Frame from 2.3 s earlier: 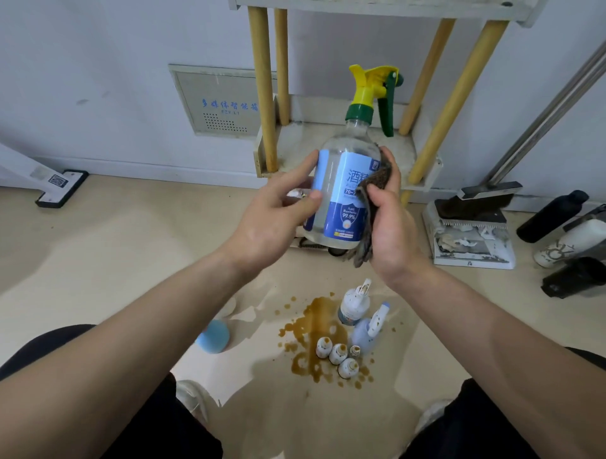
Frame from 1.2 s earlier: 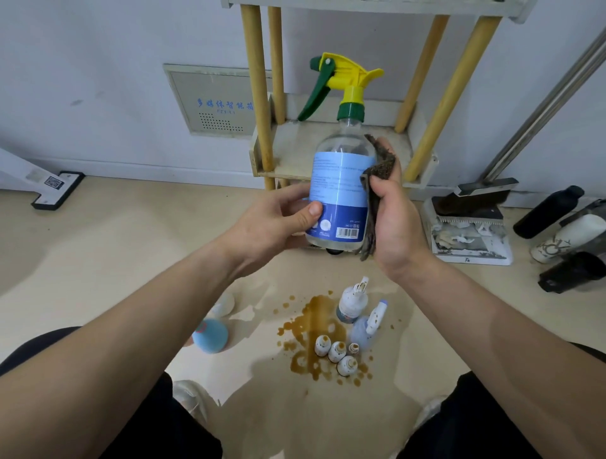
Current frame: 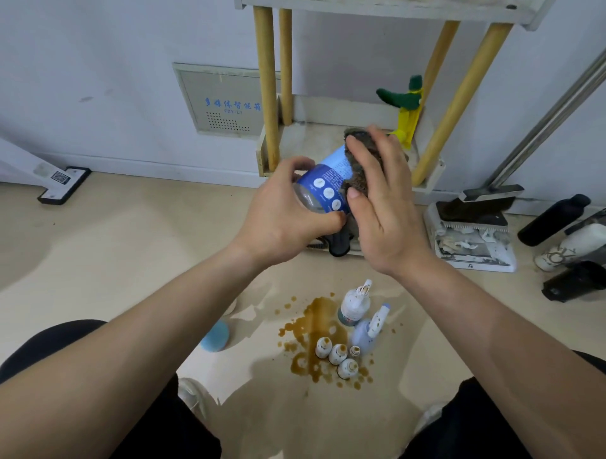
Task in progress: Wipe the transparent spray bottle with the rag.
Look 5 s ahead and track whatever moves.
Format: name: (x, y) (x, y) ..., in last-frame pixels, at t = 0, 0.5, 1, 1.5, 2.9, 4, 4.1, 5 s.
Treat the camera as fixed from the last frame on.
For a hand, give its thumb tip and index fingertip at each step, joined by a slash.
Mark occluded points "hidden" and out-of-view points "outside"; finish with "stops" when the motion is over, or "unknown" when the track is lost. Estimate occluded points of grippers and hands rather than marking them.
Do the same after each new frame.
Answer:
transparent spray bottle with blue label and yellow-green trigger: (337, 172) (326, 192) (315, 216) (311, 233) (315, 241) (312, 245) (312, 246) (316, 249)
dark gray-brown rag: (356, 170) (358, 183) (349, 192) (355, 215) (360, 216) (351, 225) (356, 225) (343, 215)
left hand: (344, 217)/(320, 164) (347, 207)/(304, 152) (347, 221)/(318, 169) (334, 231)/(318, 188) (337, 241)/(322, 195) (343, 244)/(322, 198) (341, 245)/(320, 196) (346, 246)/(329, 201)
right hand: (355, 187)/(352, 144) (353, 189)/(353, 148) (346, 185)/(329, 162) (351, 204)/(331, 184) (354, 200)/(333, 191) (344, 212)/(325, 192) (350, 207)/(329, 189) (340, 213)/(319, 196)

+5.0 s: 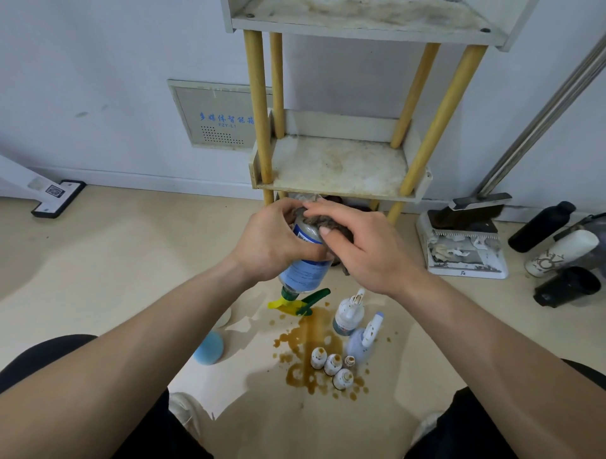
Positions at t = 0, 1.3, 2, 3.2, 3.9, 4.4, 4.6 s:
transparent spray bottle with blue label and yellow-green trigger: (306, 260) (293, 248) (230, 202) (175, 246) (184, 241) (190, 277) (191, 284)
dark gray-brown rag: (331, 227) hidden (276, 239) (217, 228) (225, 228) (247, 276) (246, 251)
left hand: (334, 257)/(318, 213) (294, 258)/(276, 216) (244, 229)/(200, 204) (183, 205)/(192, 203) (180, 203)/(161, 184) (197, 216)/(194, 203) (207, 236)/(203, 224)
right hand: (328, 225)/(308, 209) (290, 280)/(285, 208) (280, 225)/(275, 217) (220, 235)/(197, 207) (192, 257)/(213, 208) (241, 274)/(223, 244) (254, 249)/(237, 236)

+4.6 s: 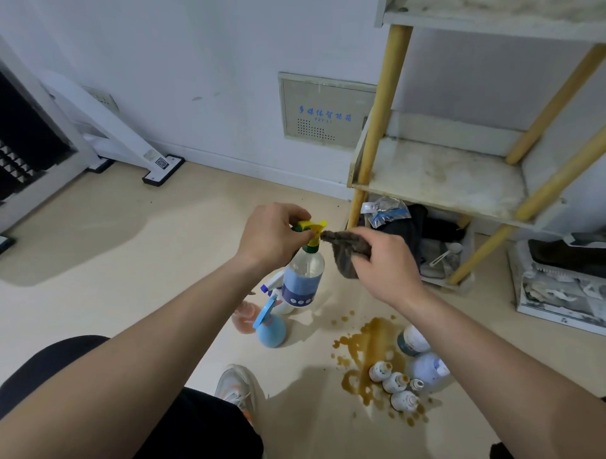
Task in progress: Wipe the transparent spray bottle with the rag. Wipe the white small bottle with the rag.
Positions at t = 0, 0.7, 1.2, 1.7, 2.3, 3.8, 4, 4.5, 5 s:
transparent spray bottle with blue label and yellow-green trigger: (303, 274) (315, 271) (306, 266) (309, 276) (320, 276) stops
dark gray-brown rag: (347, 250) (350, 267) (356, 269) (380, 279) (469, 348) (473, 295) (496, 281) (503, 256) (469, 272)
small white bottle: (380, 371) (380, 371) (380, 371) (380, 371) (380, 371) (435, 306) (453, 297) (458, 261) (456, 248)
left hand: (313, 228)/(309, 216) (317, 247)/(314, 241) (299, 254)/(300, 246) (301, 269)/(296, 256) (380, 367)/(385, 339) (440, 317)/(443, 297) (457, 307)/(459, 284) (472, 254)/(477, 241) (459, 248)/(486, 230)
right hand: (357, 250)/(340, 233) (357, 262)/(338, 257) (367, 267)/(349, 264) (387, 272)/(368, 264) (482, 346)/(455, 332) (492, 307)/(464, 267) (528, 295)/(492, 247) (477, 271)/(490, 220) (478, 253)/(486, 234)

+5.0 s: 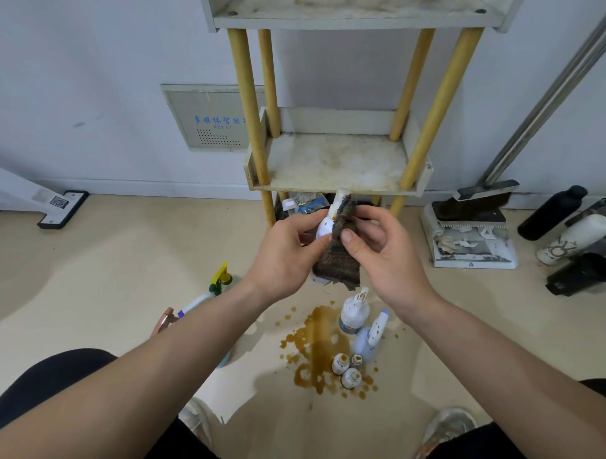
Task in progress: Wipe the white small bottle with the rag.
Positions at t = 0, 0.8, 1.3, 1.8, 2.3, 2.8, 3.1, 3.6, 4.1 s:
dark gray-brown rag: (341, 251) (358, 240) (356, 235) (364, 240) (357, 239) (350, 243) (345, 249) (353, 263) (353, 255)
small white bottle: (328, 232) (338, 243) (341, 260) (352, 262) (332, 254) (334, 242) (328, 244) (332, 258) (335, 250)
left hand: (329, 231)/(345, 210) (332, 233)/(345, 217) (357, 257)/(336, 234) (353, 250)/(344, 233) (347, 242)/(336, 220) (337, 230)/(330, 202) (325, 221)/(325, 219) (320, 235)/(324, 215) (320, 231)/(327, 213)
right hand: (344, 232)/(348, 214) (363, 221)/(350, 208) (354, 226)/(344, 208) (363, 225)/(348, 215) (354, 219)/(338, 213) (344, 224)/(330, 214) (321, 257)/(326, 226) (345, 220)/(320, 236) (336, 236)/(330, 238)

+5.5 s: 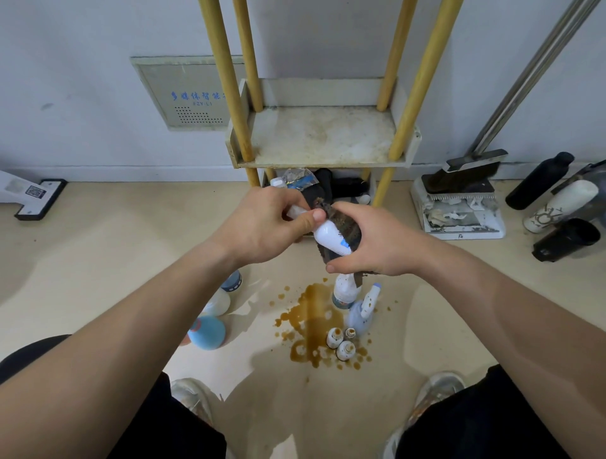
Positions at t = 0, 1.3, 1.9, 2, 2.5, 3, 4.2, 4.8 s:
dark gray-brown rag: (344, 230) (347, 239) (349, 237) (346, 232) (332, 241) (352, 213) (360, 230) (369, 250)
small white bottle: (329, 236) (332, 242) (332, 237) (329, 228) (318, 210) (311, 214) (314, 222) (320, 231)
left hand: (322, 211)/(306, 225) (327, 216)/(299, 237) (323, 201)/(303, 228) (326, 207)/(314, 224) (320, 206)/(317, 192) (310, 211)/(319, 196) (324, 227)/(321, 213) (328, 246)/(325, 214)
right hand: (321, 267)/(331, 234) (338, 269)/(331, 238) (318, 276)/(318, 227) (314, 270)/(321, 222) (322, 221)/(307, 196) (343, 200)/(336, 176) (336, 216)/(333, 198) (333, 213)/(341, 229)

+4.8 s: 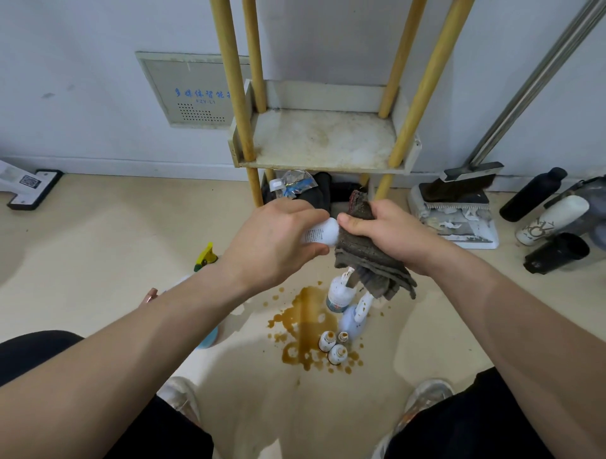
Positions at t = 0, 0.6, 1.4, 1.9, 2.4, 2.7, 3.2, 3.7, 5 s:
dark gray-brown rag: (367, 254) (353, 239) (374, 252) (361, 215) (349, 214) (344, 226) (355, 228) (352, 217) (341, 229)
small white bottle: (320, 233) (306, 247) (327, 240) (318, 246) (319, 214) (304, 188) (327, 214) (323, 235) (319, 239)
left hand: (327, 248)/(325, 216) (318, 243)/(322, 233) (342, 251)/(334, 233) (329, 233)/(332, 217) (313, 203)/(310, 192) (290, 179)/(283, 171) (323, 238)/(304, 212) (331, 252)/(340, 229) (323, 256)/(330, 234)
right hand: (333, 216)/(340, 232) (330, 234)/(327, 212) (337, 218)/(344, 226) (338, 213)/(348, 181) (338, 204)/(342, 224) (352, 183)/(335, 200) (358, 187)/(341, 195) (332, 227)/(331, 193) (340, 208)/(323, 197)

